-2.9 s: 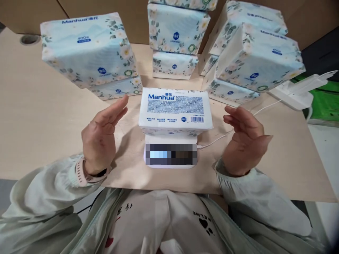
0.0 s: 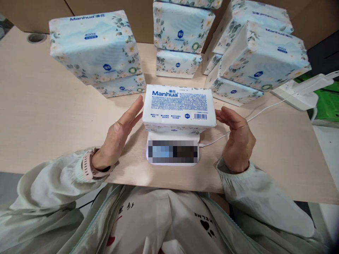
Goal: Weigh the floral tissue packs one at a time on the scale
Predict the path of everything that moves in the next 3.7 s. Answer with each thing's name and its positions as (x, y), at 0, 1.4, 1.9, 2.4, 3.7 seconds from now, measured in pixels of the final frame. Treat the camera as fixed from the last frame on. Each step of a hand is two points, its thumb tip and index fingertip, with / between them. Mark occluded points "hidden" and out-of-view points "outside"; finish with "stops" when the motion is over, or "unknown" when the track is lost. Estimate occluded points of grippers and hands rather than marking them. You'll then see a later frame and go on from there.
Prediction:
floral tissue pack, label side up: (179, 109) (114, 55) (111, 51) stops
floral tissue pack: (191, 3) (191, 3) (189, 31) (188, 52) (101, 26)
left hand: (117, 132)/(144, 98) (119, 63)/(88, 41) unknown
right hand: (237, 126)/(221, 108) (137, 70)/(137, 62) unknown

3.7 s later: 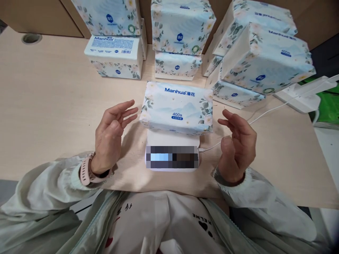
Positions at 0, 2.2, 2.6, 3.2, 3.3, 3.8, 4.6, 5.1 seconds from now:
floral tissue pack: (182, 28) (182, 28) (178, 20) (182, 113) (182, 113) (179, 107) (102, 84) (106, 78)
left hand: (119, 119)/(129, 107) (153, 16)/outside (139, 20)/(164, 0) (125, 145)/(105, 67) (116, 130)/(129, 80) (121, 121)/(145, 99) (79, 93)/(70, 79) (106, 69)/(82, 26)
right hand: (221, 139)/(235, 115) outside (223, 39)/(221, 1) (228, 159)/(317, 111) (228, 147)/(250, 105) (227, 129)/(209, 120) (126, 105)/(123, 91) (188, 56)/(193, 34)

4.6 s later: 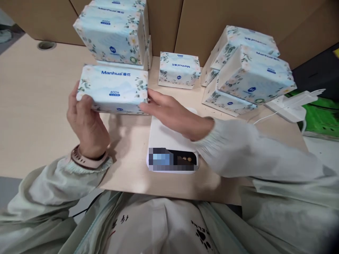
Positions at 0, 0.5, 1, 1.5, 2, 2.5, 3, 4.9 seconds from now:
floral tissue pack: (180, 70) (180, 70) (178, 73) (182, 110) (98, 59) stops
left hand: (91, 95)/(84, 82) (121, 75)/(103, 40) (161, 58)/(168, 62) (142, 143)/(148, 113) (128, 128)/(138, 106) (129, 125)/(141, 107) (130, 125)/(142, 107) unknown
right hand: (134, 107)/(131, 95) (189, 68)/(194, 51) unknown

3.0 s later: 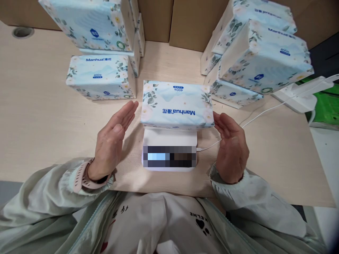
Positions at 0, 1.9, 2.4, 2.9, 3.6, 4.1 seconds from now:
floral tissue pack: (265, 56) (265, 56) (267, 56) (177, 111) (172, 46) (172, 46)
right hand: (222, 139)/(222, 116) (215, 92)/(195, 90) (311, 74)/(291, 48) (203, 148)/(208, 108) (241, 126)/(226, 109) (244, 131)/(223, 114)

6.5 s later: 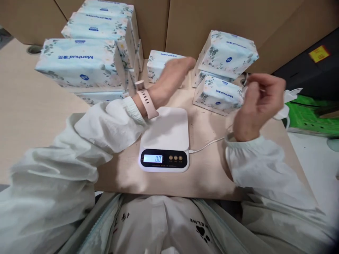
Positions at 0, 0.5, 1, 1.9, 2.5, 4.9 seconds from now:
floral tissue pack: (219, 95) (217, 86) (197, 71) (167, 48) stops
floral tissue pack: (228, 54) (228, 54) (228, 54) (228, 54) (228, 54) (234, 71)
right hand: (250, 82)/(243, 77) (234, 114)/(235, 89) unknown

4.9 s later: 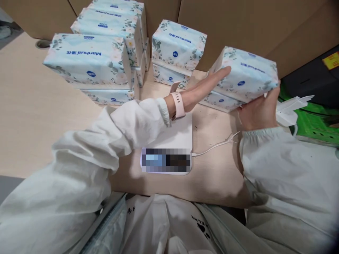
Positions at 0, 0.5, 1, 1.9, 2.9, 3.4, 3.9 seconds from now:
floral tissue pack: (244, 73) (213, 103) (174, 123) stops
right hand: (275, 78)/(244, 72) (236, 134)/(219, 111) (206, 143)/(203, 120) (226, 149)/(224, 138) (226, 150)/(226, 141) (222, 151)/(221, 140) (205, 147)/(210, 124)

